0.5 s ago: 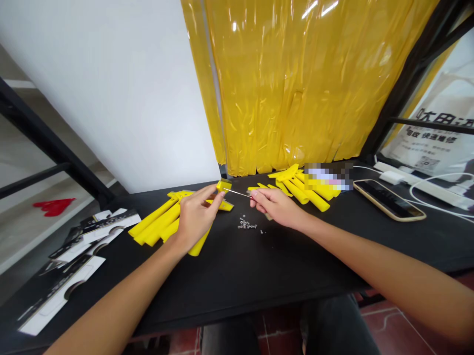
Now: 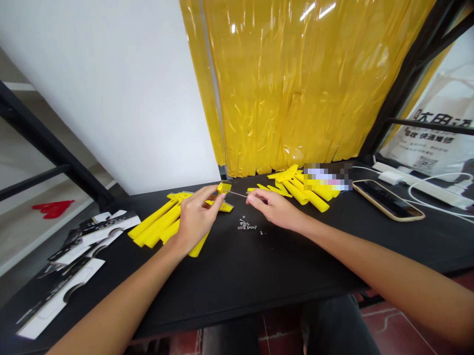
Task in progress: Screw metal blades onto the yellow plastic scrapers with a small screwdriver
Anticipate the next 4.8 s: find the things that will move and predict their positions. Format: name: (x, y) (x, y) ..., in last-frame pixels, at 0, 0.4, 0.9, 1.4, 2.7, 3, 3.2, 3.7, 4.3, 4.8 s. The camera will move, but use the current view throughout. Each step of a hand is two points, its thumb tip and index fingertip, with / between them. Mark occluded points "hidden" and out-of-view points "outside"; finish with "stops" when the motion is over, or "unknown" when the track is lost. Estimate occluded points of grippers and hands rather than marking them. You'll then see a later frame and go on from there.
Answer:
small screwdriver: (250, 197) (251, 196) (249, 198) (249, 197) hidden hidden hidden (257, 187) (267, 191) (268, 194)
yellow plastic scraper: (208, 220) (209, 221) (209, 220) (207, 221) (173, 201) (163, 211) (164, 212) hidden hidden hidden
yellow plastic scraper: (312, 196) (312, 196) (312, 196) (312, 196) (312, 196) (310, 196) (311, 196) (250, 211) (207, 224) (209, 232)
left hand: (223, 196)/(223, 189) (223, 197)/(222, 190) (222, 198)/(220, 187) (222, 197)/(221, 186) (186, 189)/(179, 173) (192, 196)/(185, 183) (196, 197)/(189, 188) (233, 195)/(242, 199) (226, 193)/(224, 206) (236, 205)/(229, 218)
right hand: (249, 199)/(250, 206) (251, 196)/(255, 207) (249, 200)/(254, 211) (249, 200)/(249, 204) (287, 176)/(295, 173) (294, 183)/(302, 184) (294, 183)/(302, 184) (251, 189)/(246, 204) (264, 194)/(271, 199) (270, 196)/(273, 202)

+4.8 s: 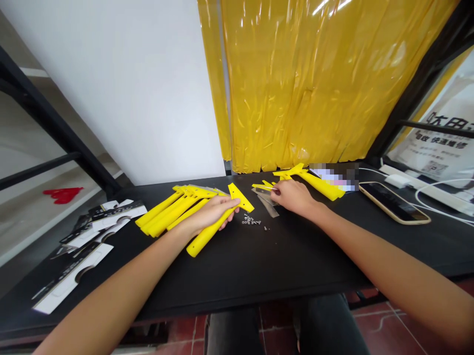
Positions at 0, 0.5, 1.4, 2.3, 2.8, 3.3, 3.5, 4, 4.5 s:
small screwdriver: (273, 190) (262, 193) (258, 203) (273, 191) hidden hidden hidden (267, 194) (263, 198)
yellow plastic scraper: (217, 223) (217, 226) (215, 232) stops
metal blade: (265, 198) (249, 202) (246, 208) (241, 203) (242, 205) (243, 207) stops
small yellow clamp plate: hidden hidden hidden hidden (275, 187) (276, 188) (275, 188) (253, 198) (252, 200)
left hand: (242, 199)/(234, 212) (246, 206)/(239, 213) (249, 210)/(236, 230) (244, 204)/(232, 222) (245, 205)/(233, 224) (246, 207)/(235, 225) (247, 207)/(235, 225) (248, 207)/(239, 223) (247, 207)/(238, 223)
right hand: (274, 193)/(277, 199) (250, 206)/(252, 208) (248, 211)/(252, 214) (268, 194)/(270, 191) (270, 188)/(279, 191) (280, 196)/(283, 193) (283, 195)/(285, 193) (255, 195)/(265, 198) (250, 204)/(251, 198)

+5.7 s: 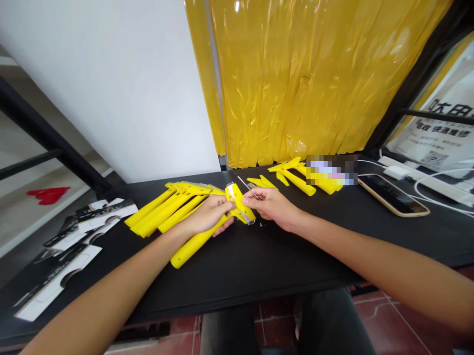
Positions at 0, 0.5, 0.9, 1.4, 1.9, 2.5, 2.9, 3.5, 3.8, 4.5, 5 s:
metal blade: (241, 203) (240, 203) (239, 202) (239, 202) (241, 203) (242, 201) (243, 202) (244, 205) (243, 204) (243, 206) (234, 194)
small yellow clamp plate: (244, 201) (243, 202) (242, 200) (242, 201) (240, 204) (237, 204) (237, 204) (236, 206) (237, 207) (237, 208) (230, 196)
left hand: (238, 207)/(229, 222) (242, 205)/(230, 223) (238, 204)/(228, 221) (233, 202)/(227, 217) (241, 208)/(230, 223) (245, 208)/(228, 225) (246, 210)/(227, 226) (246, 217)/(232, 223) (245, 213)/(229, 226) (244, 216)/(227, 233) (237, 201)/(224, 216)
right hand: (239, 201)/(244, 202) (242, 200)/(245, 202) (242, 198)/(244, 200) (240, 200)/(243, 200) (239, 202)/(242, 203) (238, 204)/(243, 205) (238, 205)/(244, 206) (239, 208)/(245, 206) (239, 206)/(244, 207) (239, 210)/(248, 208) (252, 212)/(253, 211)

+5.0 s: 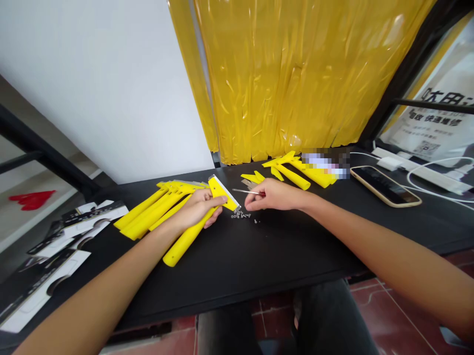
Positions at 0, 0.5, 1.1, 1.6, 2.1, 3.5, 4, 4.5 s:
small screwdriver: (254, 192) (251, 200) (249, 203) (248, 193) (240, 195) (249, 190) (245, 190) (262, 160)
yellow plastic scraper: (196, 226) (196, 225) (196, 225) (199, 227) (202, 233) (205, 213) (201, 212) (197, 212)
metal blade: (227, 191) (224, 189) (224, 190) (226, 190) (226, 189) (240, 189) (237, 191) (216, 175)
small yellow clamp plate: (222, 194) (220, 192) (219, 192) (222, 193) (223, 193) (234, 190) (232, 193) hidden
left hand: (229, 199)/(217, 215) (229, 197)/(216, 213) (227, 197)/(217, 211) (229, 197)/(219, 211) (232, 197)/(227, 210) (232, 205)/(234, 192) (227, 205)/(230, 202) (212, 180)/(205, 184)
right hand: (245, 209)/(247, 208) (248, 218)/(246, 214) (243, 215)/(242, 216) (238, 202)/(239, 203) (233, 201)/(233, 204) (236, 197)/(243, 198) (237, 186)/(242, 199) (263, 160)/(256, 163)

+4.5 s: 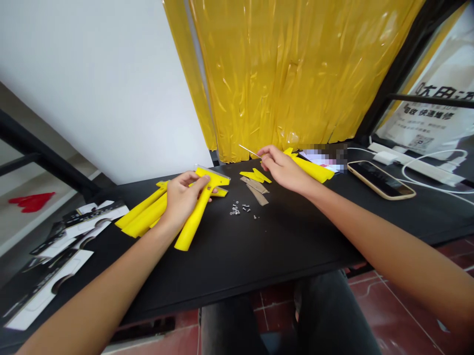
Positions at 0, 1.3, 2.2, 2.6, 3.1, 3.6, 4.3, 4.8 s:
small screwdriver: (260, 157) (257, 182) (251, 167) (250, 168) (249, 170) stops
yellow plastic scraper: (197, 209) (208, 216) (212, 222) (210, 222) stops
metal blade: (215, 173) (230, 183) (241, 189) stops
left hand: (211, 178)/(204, 182) (228, 191)/(220, 190) (234, 198)/(228, 196) (233, 197)/(229, 197) (232, 196)/(232, 198) (231, 196)/(231, 198) (230, 195)/(230, 197) (232, 197)/(227, 198)
right hand: (261, 157)/(255, 161) (253, 180)/(254, 182) (255, 162)/(253, 162) (254, 164)/(253, 163) (254, 168)/(252, 168) (256, 166)/(253, 166) (258, 166)/(256, 167) (255, 168)/(253, 169)

